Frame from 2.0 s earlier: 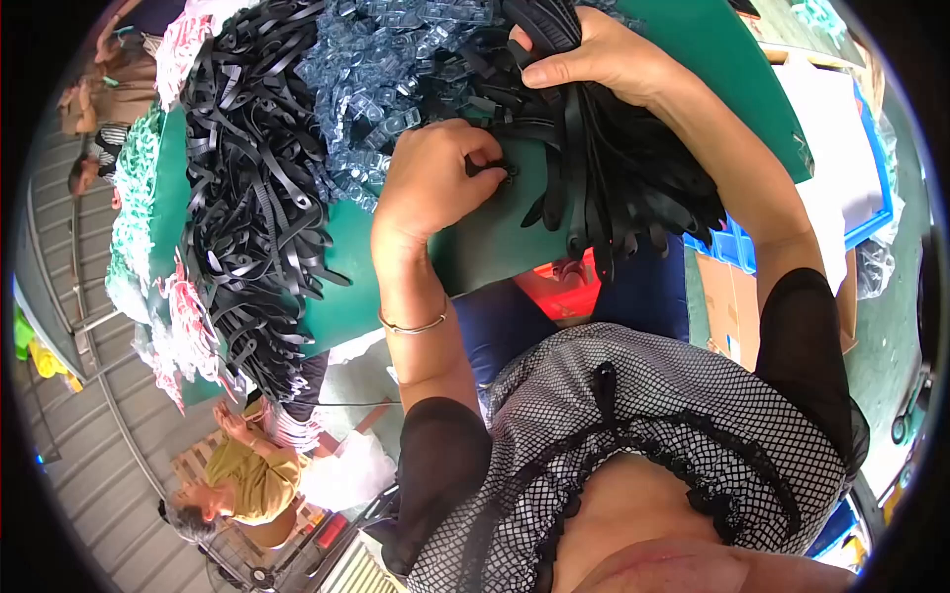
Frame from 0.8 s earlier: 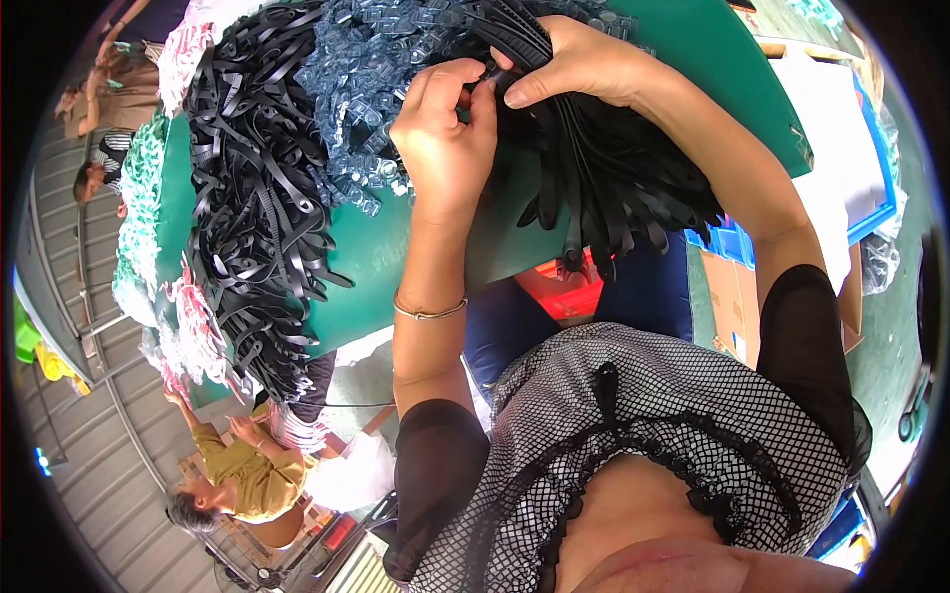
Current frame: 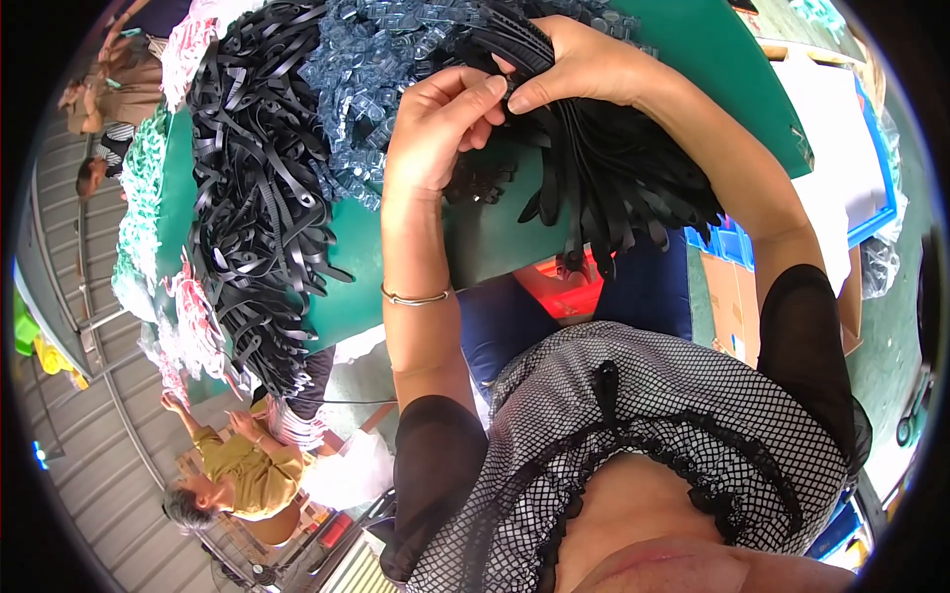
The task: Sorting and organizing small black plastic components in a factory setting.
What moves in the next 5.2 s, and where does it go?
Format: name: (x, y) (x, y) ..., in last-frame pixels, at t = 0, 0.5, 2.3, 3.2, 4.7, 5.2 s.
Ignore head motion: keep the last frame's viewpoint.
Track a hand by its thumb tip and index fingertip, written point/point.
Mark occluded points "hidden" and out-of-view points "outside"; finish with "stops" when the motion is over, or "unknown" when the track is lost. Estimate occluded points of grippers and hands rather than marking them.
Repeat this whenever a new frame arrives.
small black plastic clip: hidden hidden hidden (495, 66) (504, 79) (513, 90)
left hand: (494, 75)/(499, 91) (489, 74)/(498, 92) (488, 174)/(484, 157) (491, 77)/(483, 58) (497, 86)/(497, 63) (505, 80)/(507, 98)
right hand: (513, 108)/(509, 71) (511, 91)/(517, 69) (526, 75)/(512, 49) (512, 95)/(498, 55) (515, 102)/(487, 58) (510, 105)/(485, 58)

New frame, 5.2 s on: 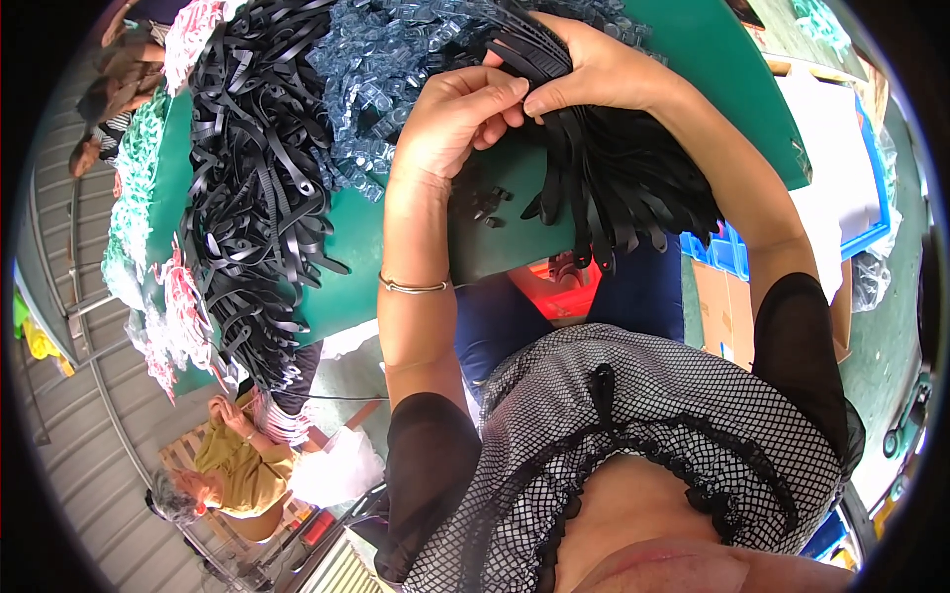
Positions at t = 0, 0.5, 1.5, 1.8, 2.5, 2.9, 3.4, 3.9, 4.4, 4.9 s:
bundle of black straps: (606, 148) (606, 149) (624, 137) (623, 135) (614, 132) (624, 133) (612, 149) stops
small black plastic clip: hidden hidden hidden hidden hidden hidden (471, 196) (493, 141) (451, 82) (454, 81)
left hand: (518, 77)/(518, 95) (506, 66)/(510, 83) (630, 102)/(610, 51) (611, 80)/(605, 59) (602, 71)/(598, 51) (590, 111)/(569, 61) (491, 194)/(488, 174) (495, 154)/(487, 143) (446, 91)/(454, 82) (435, 89)/(452, 80)
right hand: (522, 102)/(498, 54) (514, 75)/(514, 58) (541, 25)/(531, 18) (537, 34)/(519, 18) (546, 49)/(515, 50) (557, 28)/(530, 35) (536, 57)/(524, 63) (529, 73)/(534, 85) (529, 85)/(548, 90) (526, 90)/(544, 92)

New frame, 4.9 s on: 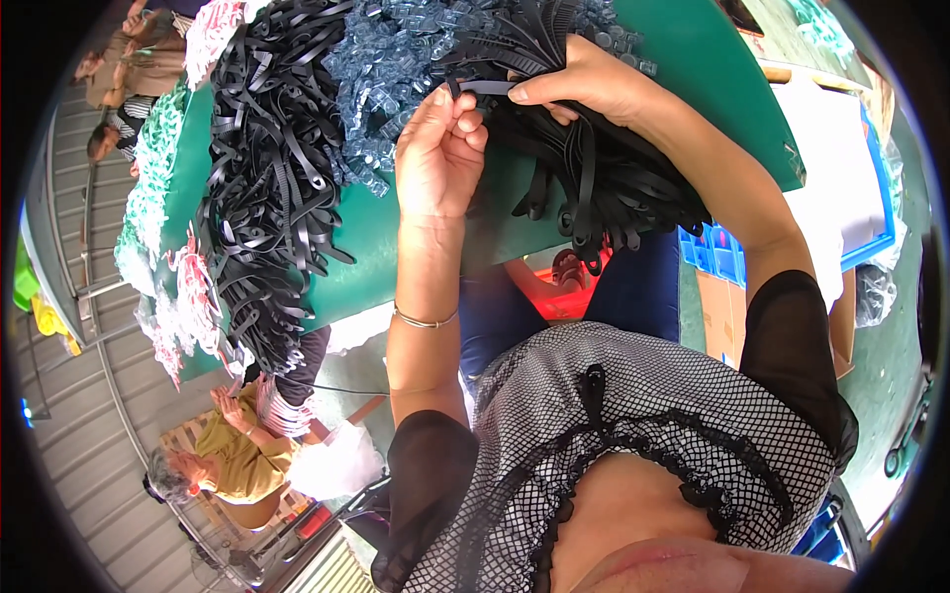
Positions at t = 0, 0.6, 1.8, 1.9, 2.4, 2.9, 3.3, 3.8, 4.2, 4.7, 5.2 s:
small black plastic clip: (453, 87) (484, 102) (494, 96) (493, 94) hidden hidden hidden hidden hidden hidden hidden
small black plastic clip: hidden hidden hidden hidden hidden hidden (477, 156) (486, 88) (492, 87) (500, 90) hidden
left hand: (435, 94)/(451, 86) (472, 94)/(481, 106) (469, 86)/(473, 102) (469, 84)/(468, 99) (452, 134)/(446, 117) (480, 161)/(474, 147) (482, 158)/(477, 141) (474, 101)/(481, 82) (473, 89)/(504, 74) (489, 96)/(512, 87) (506, 90)/(508, 109)
right hand: (516, 96)/(534, 97) (512, 98)/(524, 95) (529, 79)/(507, 77) (528, 77)/(506, 76) (526, 75)/(518, 69) (521, 91)/(519, 82) (520, 101)/(523, 89) (518, 107)/(524, 91) (517, 105)/(511, 92) (515, 104)/(511, 91) (514, 117)/(515, 100)

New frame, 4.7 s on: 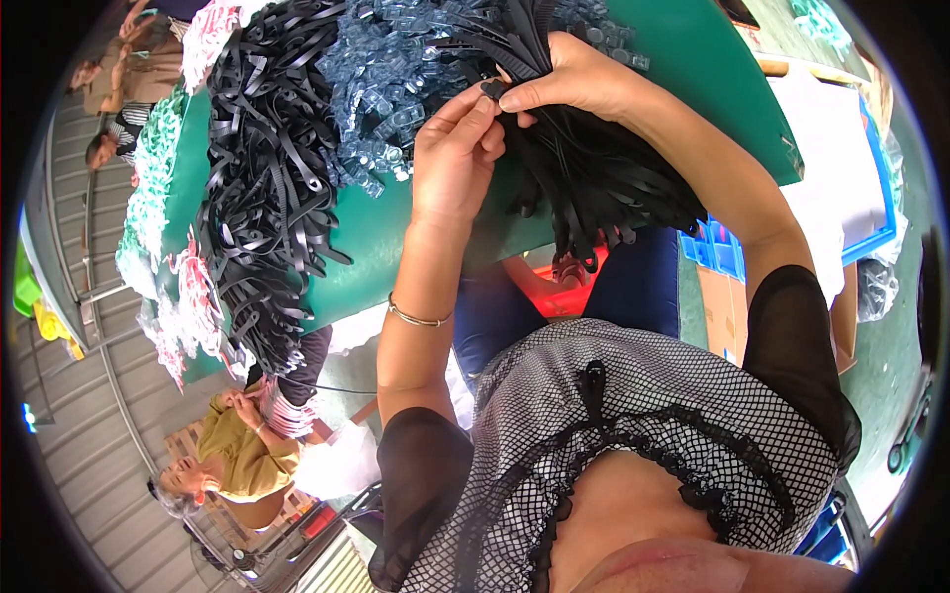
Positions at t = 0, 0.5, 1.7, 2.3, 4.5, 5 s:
small black plastic clip: hidden hidden hidden (448, 175) (472, 81) (488, 93)
left hand: (480, 95)/(504, 86) (498, 88)/(501, 107) (448, 91)/(448, 92) (465, 176)/(455, 169) (471, 91)/(463, 78) (477, 86)/(478, 92)

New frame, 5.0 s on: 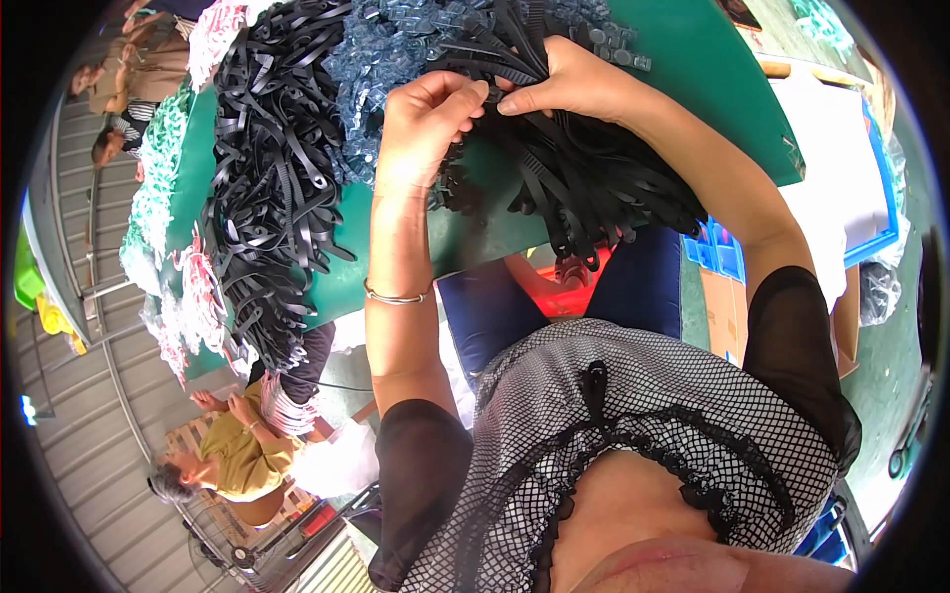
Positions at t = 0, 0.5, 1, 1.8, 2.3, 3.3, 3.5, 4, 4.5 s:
small black plastic clip: hidden hidden hidden hidden (457, 147) (498, 81) (503, 83) (505, 86) hidden
left hand: (481, 85)/(482, 91) (471, 86)/(474, 92) (463, 83)/(468, 94) (463, 149)/(451, 135) (465, 140)/(452, 138) (488, 94)/(482, 80) (495, 95)/(490, 80) (497, 96)/(496, 86) (502, 98)/(504, 92)
right hand: (508, 113)/(505, 90) (506, 103)/(522, 95) (513, 88)/(507, 89) (524, 90)/(510, 70) (521, 91)/(510, 72) (518, 95)/(500, 73) (518, 96)/(496, 71) (518, 96)/(506, 75) (514, 99)/(498, 71)

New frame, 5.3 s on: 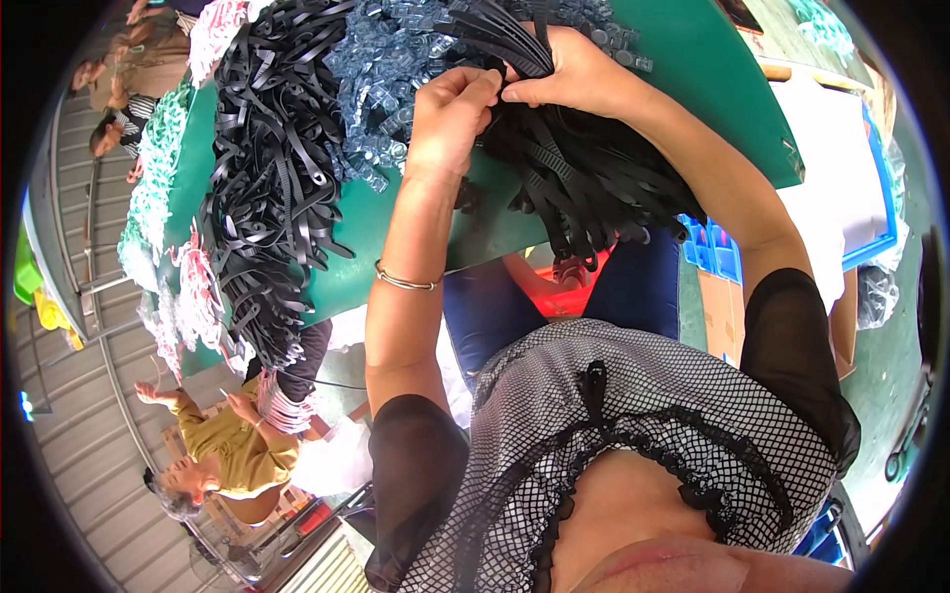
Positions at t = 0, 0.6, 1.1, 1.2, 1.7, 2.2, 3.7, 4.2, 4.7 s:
small black plastic clip: hidden hidden hidden hidden (448, 132) (446, 104) hidden (503, 88) hidden
left hand: (495, 71)/(499, 86) (460, 65)/(464, 74) (446, 151)/(441, 141) (447, 162)/(441, 151) (453, 131)/(444, 125) (452, 114)/(441, 107) (504, 98)/(516, 77) (499, 90)/(506, 105) (507, 90)/(514, 117)
right hand: (507, 96)/(510, 70) (526, 91)/(515, 72) (532, 89)/(516, 71) (532, 91)/(514, 75) (532, 93)/(514, 73) (530, 93)/(513, 71) (527, 104)/(504, 81) stops

